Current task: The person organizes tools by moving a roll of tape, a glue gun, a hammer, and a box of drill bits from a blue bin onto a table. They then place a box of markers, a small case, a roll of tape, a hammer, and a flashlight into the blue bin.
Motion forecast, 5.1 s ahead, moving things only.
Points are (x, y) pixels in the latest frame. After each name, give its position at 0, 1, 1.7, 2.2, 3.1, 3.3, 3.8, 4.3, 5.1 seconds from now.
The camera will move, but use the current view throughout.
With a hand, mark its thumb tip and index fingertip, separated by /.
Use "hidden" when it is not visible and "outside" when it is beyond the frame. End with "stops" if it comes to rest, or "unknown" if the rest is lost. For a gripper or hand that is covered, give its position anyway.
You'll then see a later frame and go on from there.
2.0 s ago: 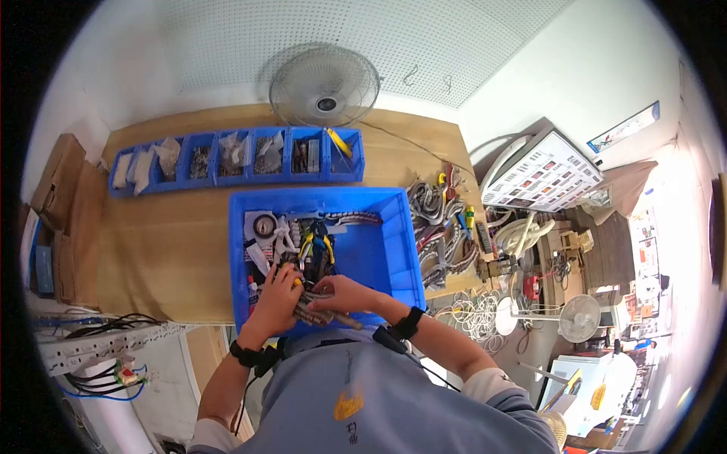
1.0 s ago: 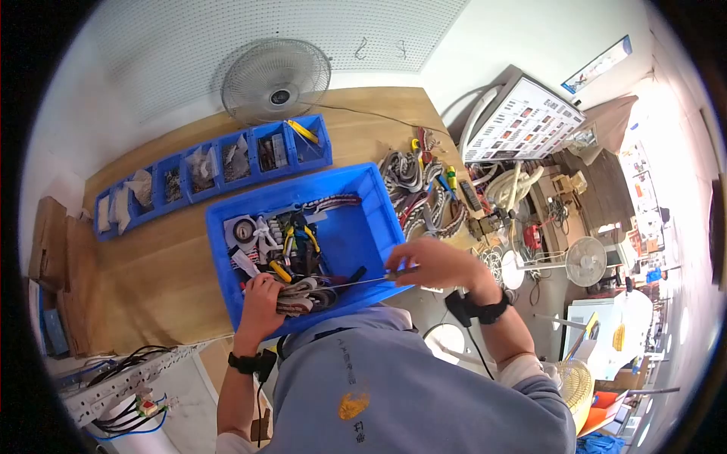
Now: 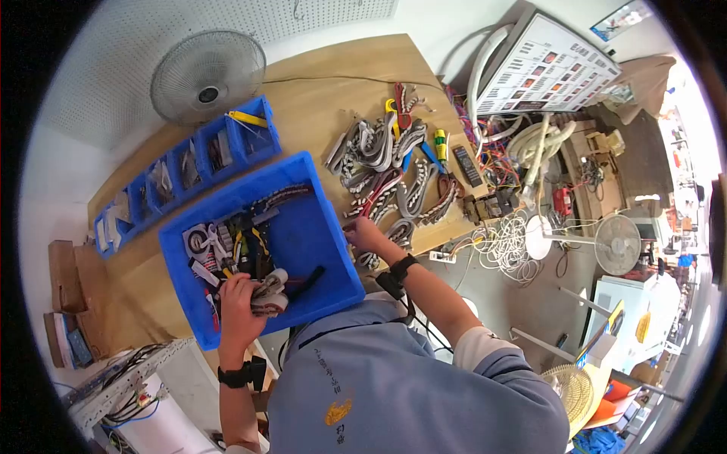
red and gray ribbon cable bundle: (269, 294) (354, 197) (380, 207) (374, 215) stops
black tape roll: (197, 241) (197, 241) (197, 241) (197, 241) (203, 238) (212, 238) (208, 254) (212, 253) (325, 198)
white spool: hidden hidden hidden hidden hidden hidden (203, 251) (199, 245) (296, 181)
small white plastic tool: (215, 243) (215, 243) (215, 243) (215, 243) hidden hidden hidden hidden (319, 237)
left hand: (273, 307)/(259, 288) (371, 182)/(368, 190) (343, 241)/(337, 236) (239, 305)/(241, 304) (195, 323)/(199, 320) (195, 322)/(200, 319) (196, 317)/(201, 314) (199, 318)/(204, 315) (208, 315)/(212, 313)
right hand: (343, 234)/(344, 229) (400, 227)/(399, 228) (389, 203)/(386, 215) (292, 253)/(297, 255) (205, 242)/(226, 214) (212, 243)/(222, 215) (202, 256)/(212, 235) (207, 252)/(211, 238) (318, 201)/(316, 188)

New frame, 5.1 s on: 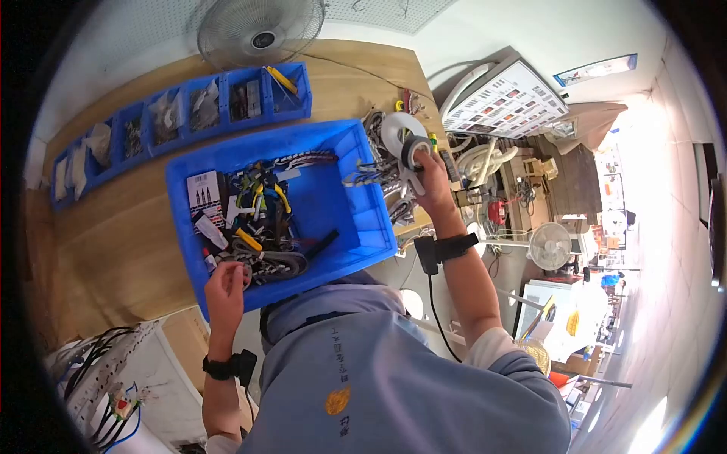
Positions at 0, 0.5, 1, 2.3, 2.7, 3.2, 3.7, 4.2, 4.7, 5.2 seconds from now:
black tape roll: (417, 153) (427, 169) (420, 183) (436, 165) stops
white spool: (402, 134) (422, 160) (416, 166) stops
small white plastic tool: (411, 180) (426, 188) hidden (438, 181) (431, 206) (440, 207) stops
green spray gun: hidden hidden hidden hidden hidden hidden (277, 192) (254, 193) (235, 194) (258, 189)
left hand: (240, 268)/(241, 267) (319, 237)/(318, 236) (385, 207)/(382, 207) (395, 204)/(391, 204) (386, 209)/(382, 209) (388, 209)/(384, 210) (261, 257)/(259, 254) (201, 301)/(200, 295) (193, 302)/(193, 297) (196, 263)/(196, 260)
right hand: (413, 154)/(406, 145) (427, 166)/(424, 162) (420, 182)/(426, 181) (441, 173)/(442, 175) (439, 196)/(438, 200) (450, 208)/(445, 212) (385, 170)/(382, 174) (245, 223)/(235, 196) (247, 219)/(238, 201) (267, 209)/(266, 192)

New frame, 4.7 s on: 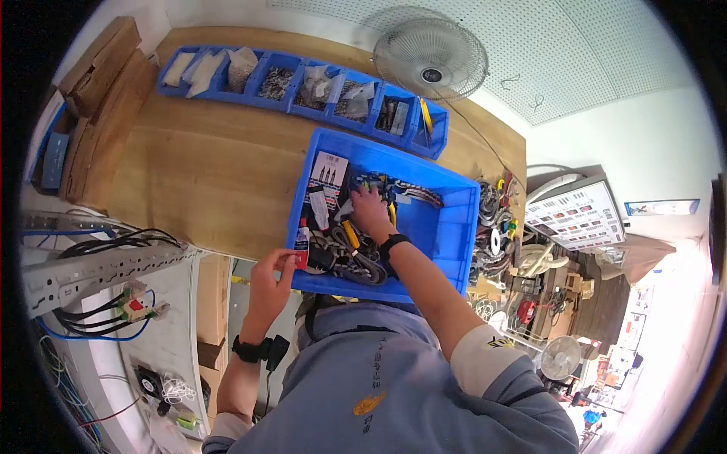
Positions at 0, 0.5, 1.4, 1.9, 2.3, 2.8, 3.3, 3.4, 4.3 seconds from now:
green spray gun: (366, 191) (393, 199) (399, 199) (463, 190) (533, 212) (504, 231) (477, 226) stops
left hand: (292, 259)/(292, 256) (318, 228)/(318, 226) (305, 245)/(305, 242) (320, 254)/(319, 251) (358, 259)/(357, 256) (420, 277)/(416, 274) (467, 286)/(465, 281) (465, 286)/(463, 281) (344, 250)/(342, 242)
right hand: (354, 216)/(354, 196) (381, 218)/(387, 204) (406, 202)/(410, 204) (471, 196)/(468, 195) (535, 220)/(530, 219) (498, 235)/(492, 234) (473, 226)/(473, 222) (476, 227)/(475, 225) (360, 274)/(367, 238)

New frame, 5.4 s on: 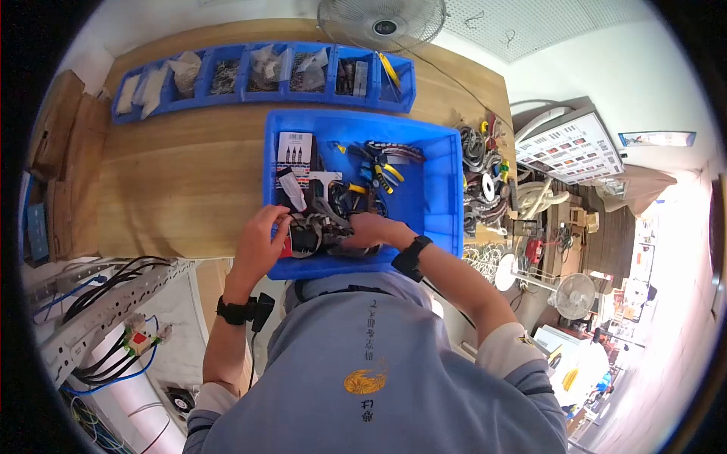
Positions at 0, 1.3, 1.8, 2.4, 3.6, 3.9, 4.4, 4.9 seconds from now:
gray ribbon cable bundle: (338, 230) (447, 184) (563, 120) (498, 164) (483, 192) (499, 172) (495, 174) (494, 177)
left hand: (288, 221)/(286, 213) (317, 242)/(314, 233) (358, 237)/(356, 228) (436, 249)/(432, 242) (469, 241)/(467, 234) (470, 241)/(467, 234) (431, 247)/(426, 240) (363, 235)/(357, 226)
right hand: (345, 246)/(355, 232) (454, 201)/(441, 174) (573, 118)/(559, 111) (512, 156)/(503, 156) (501, 193)/(495, 186) (513, 177)/(508, 174) (512, 185)/(510, 184) (420, 176)/(422, 159)

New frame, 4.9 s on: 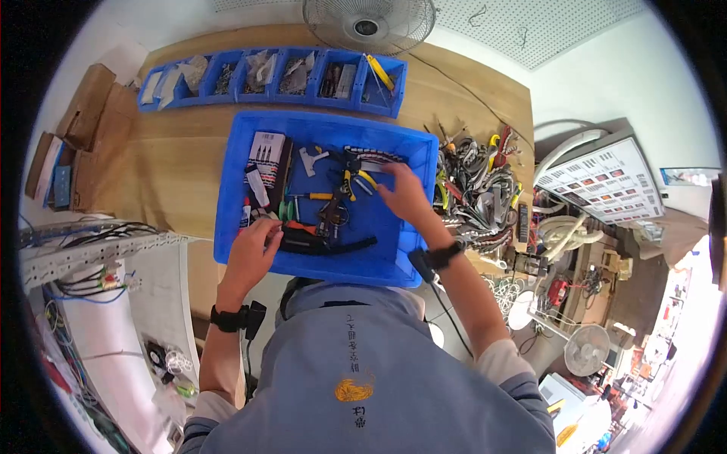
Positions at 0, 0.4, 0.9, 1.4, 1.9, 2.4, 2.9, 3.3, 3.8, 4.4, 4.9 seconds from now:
yellow-handled pliers: (357, 179) (357, 179) (347, 189) (346, 185) (349, 183) (355, 178) (391, 149) (501, 166) (485, 159) (490, 159) (476, 162)
dark red ribbon cable with white connectors: (377, 158) (365, 164) (368, 197) (366, 193) (371, 191) (377, 193) (416, 183) (516, 192) (497, 168) (521, 176) (507, 179)
left hand: (280, 235)/(278, 226) (239, 235)/(238, 225) (222, 222)/(223, 212) (220, 227)/(222, 218) (211, 235)/(213, 227) (220, 233)/(221, 224) (262, 233)/(265, 223) (341, 238)/(341, 228) (391, 258)/(388, 246) (411, 255)/(409, 244) (406, 257)/(404, 246)
right hand: (379, 185)/(386, 166) (360, 196)/(376, 164) (353, 201)/(381, 192) (349, 200)/(373, 196) (351, 199)/(369, 201) (364, 187)/(368, 193) (400, 175)/(401, 175) (503, 186)/(504, 185) (481, 167)/(483, 166) (509, 177)/(506, 177) (496, 181)/(496, 180)

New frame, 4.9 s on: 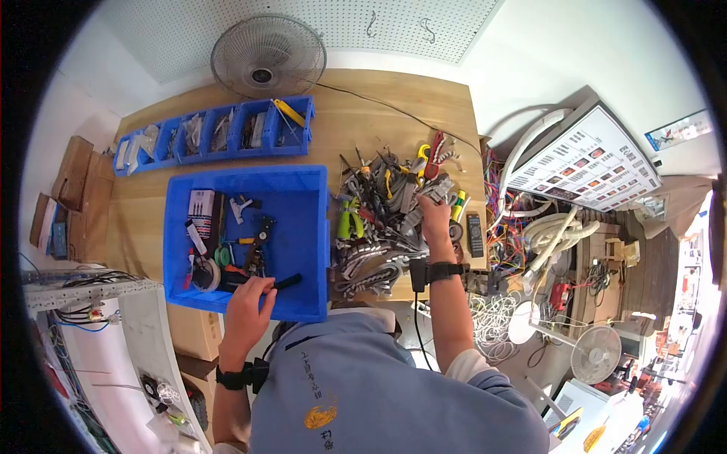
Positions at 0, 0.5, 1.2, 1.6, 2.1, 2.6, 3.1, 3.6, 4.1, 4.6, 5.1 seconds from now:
dark red ribbon cable with white connectors: (432, 191) (430, 196) (396, 203) hidden hidden hidden hidden hidden hidden hidden hidden
blue glue gun and small hammer bunch: (259, 243) (259, 243) (259, 243) (264, 240) (250, 240) (250, 249) (255, 248) (253, 248) (252, 244) (234, 241) (230, 244)
left hand: (273, 293)/(271, 282) (265, 294)/(263, 283) (189, 279)/(188, 272) (170, 274)/(171, 268) (165, 259)/(166, 253) (165, 266)/(167, 260) stops
right hand: (418, 196)/(423, 194) (423, 207)/(433, 202) (257, 247)/(279, 237) (255, 248)/(283, 230) (251, 251)/(256, 232) (252, 262)/(263, 243) (263, 257)/(267, 244) (262, 257)/(265, 243) (256, 256)/(266, 240) (224, 250)/(238, 248) (221, 252)/(235, 254)

